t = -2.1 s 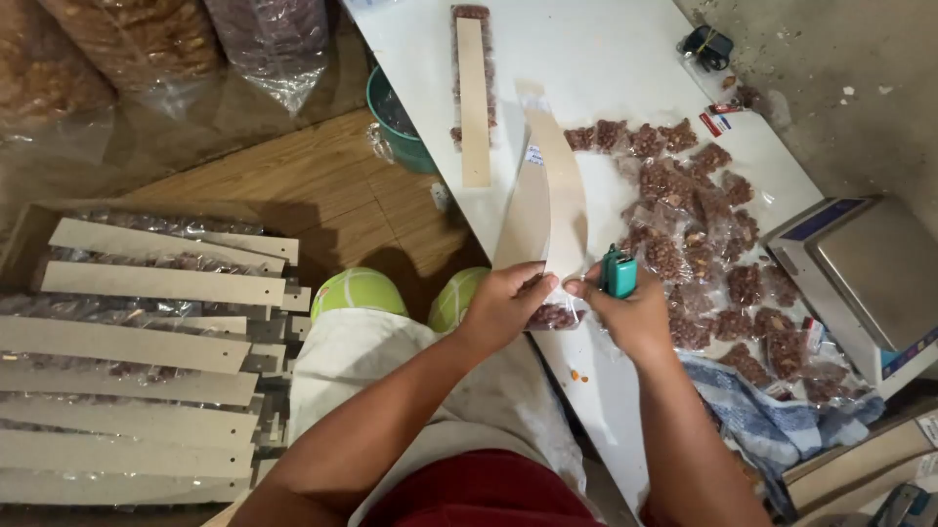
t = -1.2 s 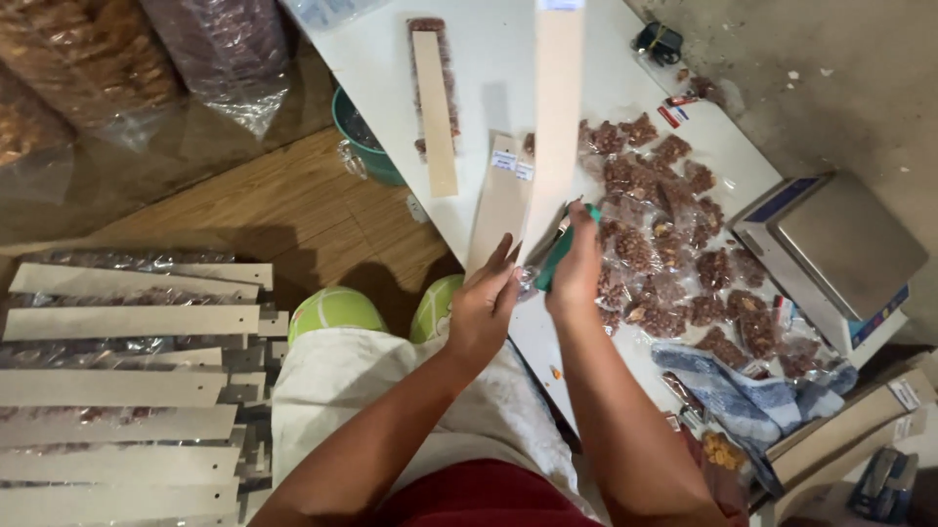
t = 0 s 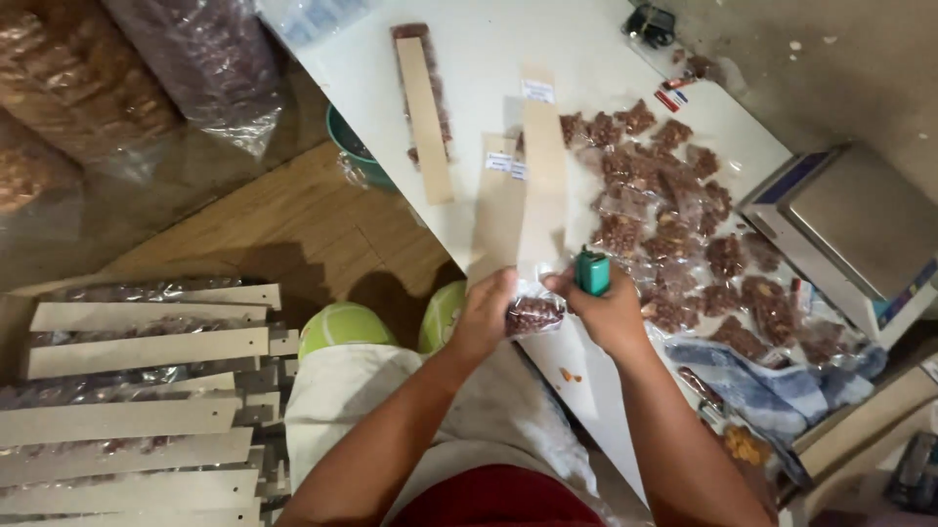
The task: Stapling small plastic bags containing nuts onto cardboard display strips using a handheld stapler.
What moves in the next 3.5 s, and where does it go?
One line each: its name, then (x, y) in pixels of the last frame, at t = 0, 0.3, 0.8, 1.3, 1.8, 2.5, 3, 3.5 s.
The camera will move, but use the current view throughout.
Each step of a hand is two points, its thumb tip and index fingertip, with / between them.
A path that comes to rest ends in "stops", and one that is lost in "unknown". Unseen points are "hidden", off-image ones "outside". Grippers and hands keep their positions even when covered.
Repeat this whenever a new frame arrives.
teal handheld stapler: (592, 271) (601, 267) (603, 246) (586, 265) (665, 346) (628, 302) (607, 263) (603, 280)
labelled cardboard strip: (544, 183) (556, 153) (573, 133) (656, 159) (486, 225) (529, 195) (547, 163) (674, 200)
small bag of nuts: (536, 310) (544, 303) (540, 299) (521, 316) (505, 330) (513, 326) hidden hidden
small bag of nuts: hidden hidden hidden hidden (666, 313) (565, 345) (535, 310) (564, 331)
left hand: (514, 273)/(531, 293) (546, 280)/(550, 277) (528, 279)/(535, 256) (543, 301)/(548, 260) (497, 291)/(491, 302) (518, 283)/(523, 282) (530, 281)/(533, 262) (560, 316)/(567, 284)
right hand: (550, 282)/(564, 282) (555, 270)/(570, 278) (623, 195)/(600, 209) (616, 225)/(598, 229) (660, 365)/(678, 339) (596, 321)/(596, 308) (590, 254)/(590, 253) (632, 233)/(607, 244)

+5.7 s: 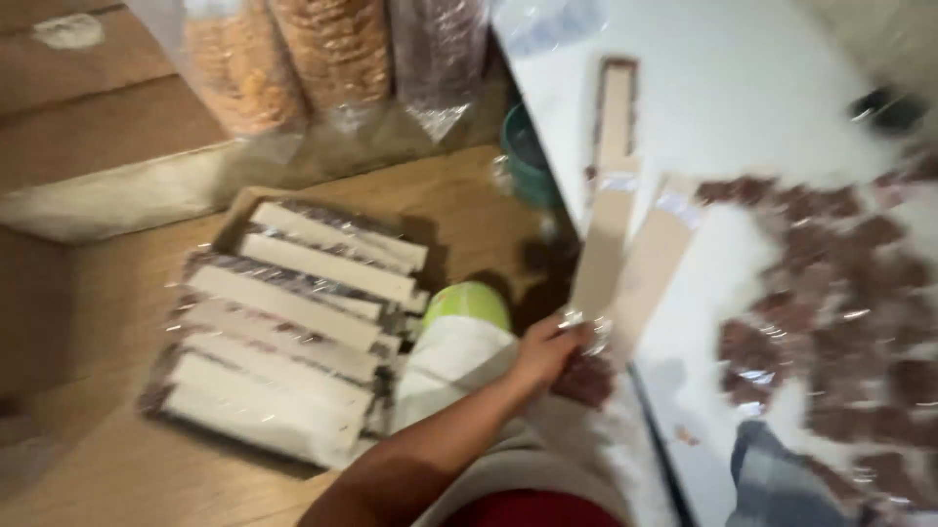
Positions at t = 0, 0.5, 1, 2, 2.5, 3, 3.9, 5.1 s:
teal handheld stapler: hidden hidden hidden (724, 376) (732, 333) (733, 322) (811, 390) (723, 332)
labelled cardboard strip: (604, 256) (595, 239) (602, 247) (674, 264) (703, 231) (701, 227) (632, 314) (746, 278)
small bag of nuts: (586, 373) (579, 356) (581, 362) (604, 387) hidden hidden hidden hidden
small bag of nuts: hidden hidden hidden (644, 381) (654, 355) (655, 352) (613, 385) hidden
left hand: (594, 321)/(587, 330) (582, 313)/(583, 323) (584, 316)/(585, 314) (635, 329)/(636, 322) (654, 333)/(662, 317) (659, 316)/(670, 304) (624, 342)/(622, 345) (672, 347)/(687, 316)

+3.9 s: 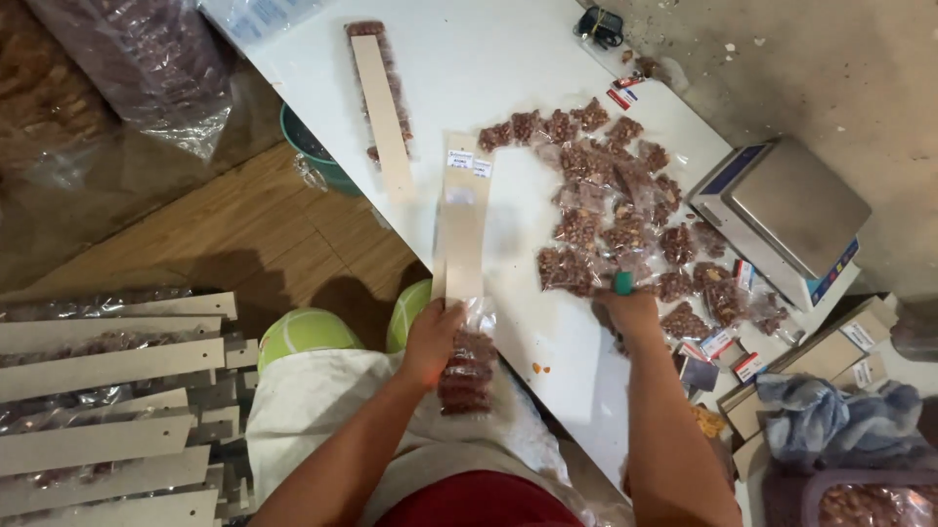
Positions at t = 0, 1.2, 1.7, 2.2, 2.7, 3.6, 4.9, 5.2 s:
teal handheld stapler: (623, 283) (534, 267) (638, 270) (546, 284) (549, 260) (617, 206) (515, 257) (544, 256)
labelled cardboard strip: (465, 278) (533, 213) (486, 291) (500, 266) (501, 247) (466, 278) (500, 255) (504, 259)
small bag of nuts: (604, 297) hidden (491, 344) hidden hidden hidden hidden hidden
small bag of nuts: hidden hidden (623, 291) (493, 319) (496, 318) (478, 328) hidden hidden
small bag of nuts: hidden hidden hidden hidden hidden (597, 197) (489, 313) (514, 319)
left hand: (465, 307)/(467, 309) (494, 300)/(499, 266) (481, 307)/(481, 304) (479, 285)/(486, 284) (484, 297)/(483, 275) (469, 297)/(467, 297) (476, 289)/(478, 260) (503, 299)/(497, 270)
right hand: (596, 287)/(610, 293) (557, 215)/(534, 228) (625, 280)/(645, 264) (526, 300)/(529, 287) (559, 225)/(543, 238) (582, 220)/(597, 222) (528, 186)/(510, 208) (542, 201)/(540, 216)

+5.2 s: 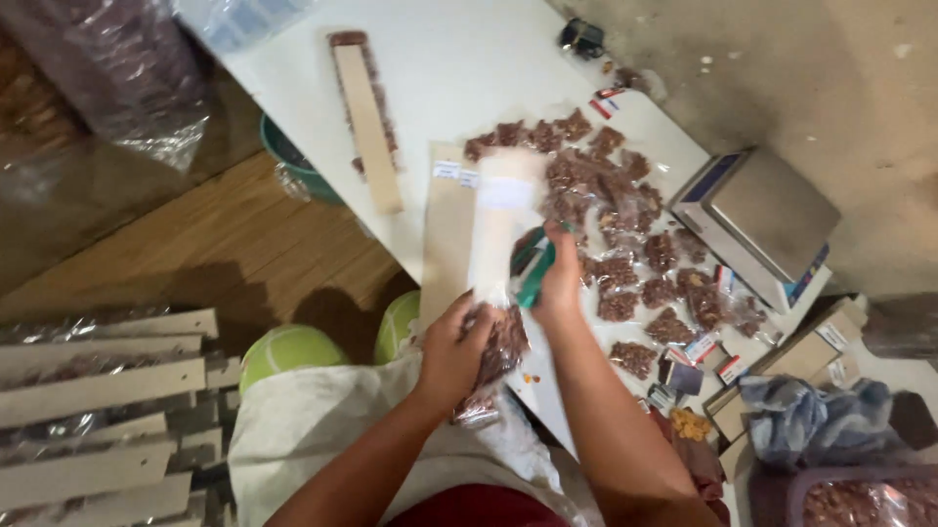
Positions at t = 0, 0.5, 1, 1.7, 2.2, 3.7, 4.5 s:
teal handheld stapler: (535, 266) (650, 264) (526, 272) (518, 266) (590, 266) (559, 207) (518, 226)
labelled cardboard strip: (495, 271) (456, 281) (480, 281) (497, 282) (449, 289) (473, 279) (470, 276)
small bag of nuts: (507, 331) (469, 324) hidden hidden hidden hidden hidden
small bag of nuts: hidden hidden (478, 311) (466, 312) (458, 312) hidden hidden
small bag of nuts: hidden hidden hidden hidden (612, 257) (478, 300) hidden
left hand: (495, 311)/(489, 282) (463, 295)/(457, 302) (452, 279)/(468, 279) (482, 301)/(485, 277) (450, 288)/(444, 281) (476, 276)/(470, 262) (452, 233)/(464, 233)
right hand: (532, 212)/(529, 226) (630, 277)/(656, 267) (494, 288)/(504, 281) (552, 227)/(515, 246) (580, 273)/(599, 262) (531, 212)/(542, 212) (482, 242)/(496, 235)

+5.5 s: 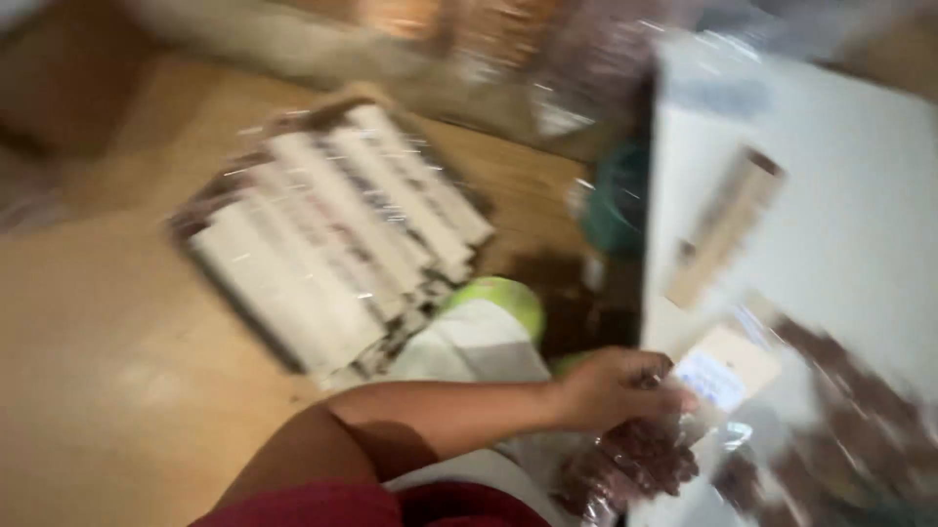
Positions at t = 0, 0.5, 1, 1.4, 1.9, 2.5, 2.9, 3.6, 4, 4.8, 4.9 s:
teal handheld stapler: hidden hidden hidden (738, 478) (783, 337) (775, 432) (771, 453) (733, 441) (703, 436) (773, 437) (784, 428)
labelled cardboard strip: (689, 410) (386, 44) (385, 164) stops
labelled cardboard strip: (684, 325) (684, 325) (684, 325) (677, 341) (658, 349) (643, 294) (605, 254) (677, 264) (715, 316) (770, 303) (776, 296)
small bag of nuts: (780, 296) (780, 296) (780, 296) (780, 296) (799, 299) (753, 404) (782, 417) (751, 429) (654, 442) (702, 427) (709, 424)
left hand: (684, 399)/(667, 399) (361, 65)/(357, 49) (440, 235)/(436, 209) (621, 407)/(606, 391) (613, 377)/(604, 379) (598, 348)/(600, 347) (573, 328)/(581, 318) (606, 360)/(611, 352) (641, 380)/(638, 382) (676, 391)/(683, 382) (677, 393)/(684, 379)
right hand: (663, 291)/(630, 299) (707, 401)/(682, 398) unknown

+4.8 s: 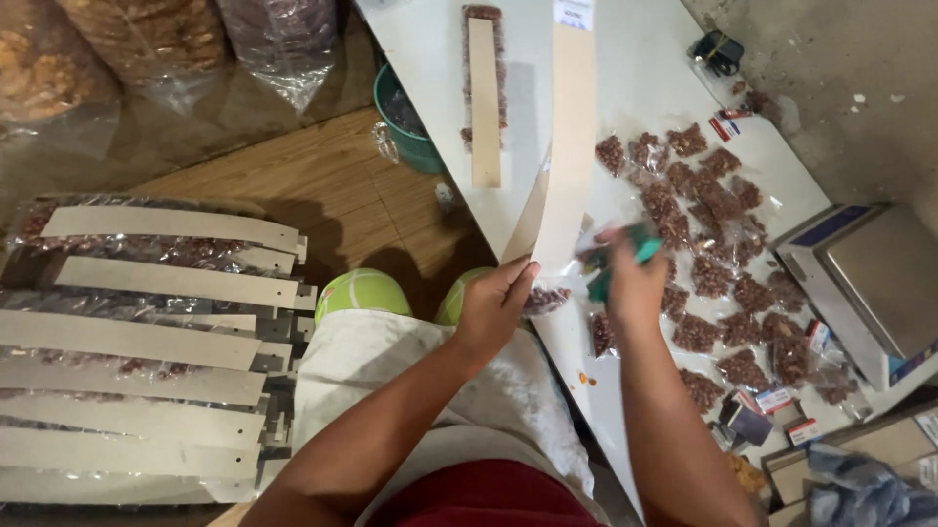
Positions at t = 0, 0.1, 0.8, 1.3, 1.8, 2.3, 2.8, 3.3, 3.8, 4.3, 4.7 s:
teal handheld stapler: (619, 261) (618, 250) (625, 302) (629, 330) (612, 271) (589, 255) (650, 227) (619, 269) (609, 244) (592, 249) (676, 273)
labelled cardboard strip: (569, 146) (570, 138) (583, 167) (543, 169) (578, 151) (611, 133) (521, 192) (544, 177) (574, 139) (675, 165) (526, 217)
small bag of nuts: (547, 297) (548, 291) (530, 322) (522, 312) hidden hidden hidden hidden hidden hidden hidden
small bag of nuts: (602, 332) (602, 332) (596, 341) (591, 349) (551, 310) (531, 313) (514, 316) (518, 307) hidden hidden hidden
small bag of nuts: hidden hidden hidden hidden hidden hidden hidden (559, 304) (544, 285) (563, 297) (516, 319)
left hand: (533, 273)/(537, 260) (535, 273)/(535, 257) (514, 288)/(520, 286) (522, 286)/(524, 274) (543, 279)/(553, 268) (548, 282)/(555, 246) (515, 275)/(513, 279) (525, 265)/(526, 267) (538, 258)/(542, 240) (557, 279)/(558, 259) (526, 276)/(503, 269)
right hand: (595, 235)/(601, 247) (649, 199)/(619, 223) (603, 284)/(615, 280) (595, 357)/(593, 333) (570, 275)/(585, 266) (628, 195)/(602, 207) (638, 235)/(659, 213) (589, 289)/(592, 276) (581, 239)/(584, 239) (627, 206)/(603, 228) (651, 279)/(667, 271)

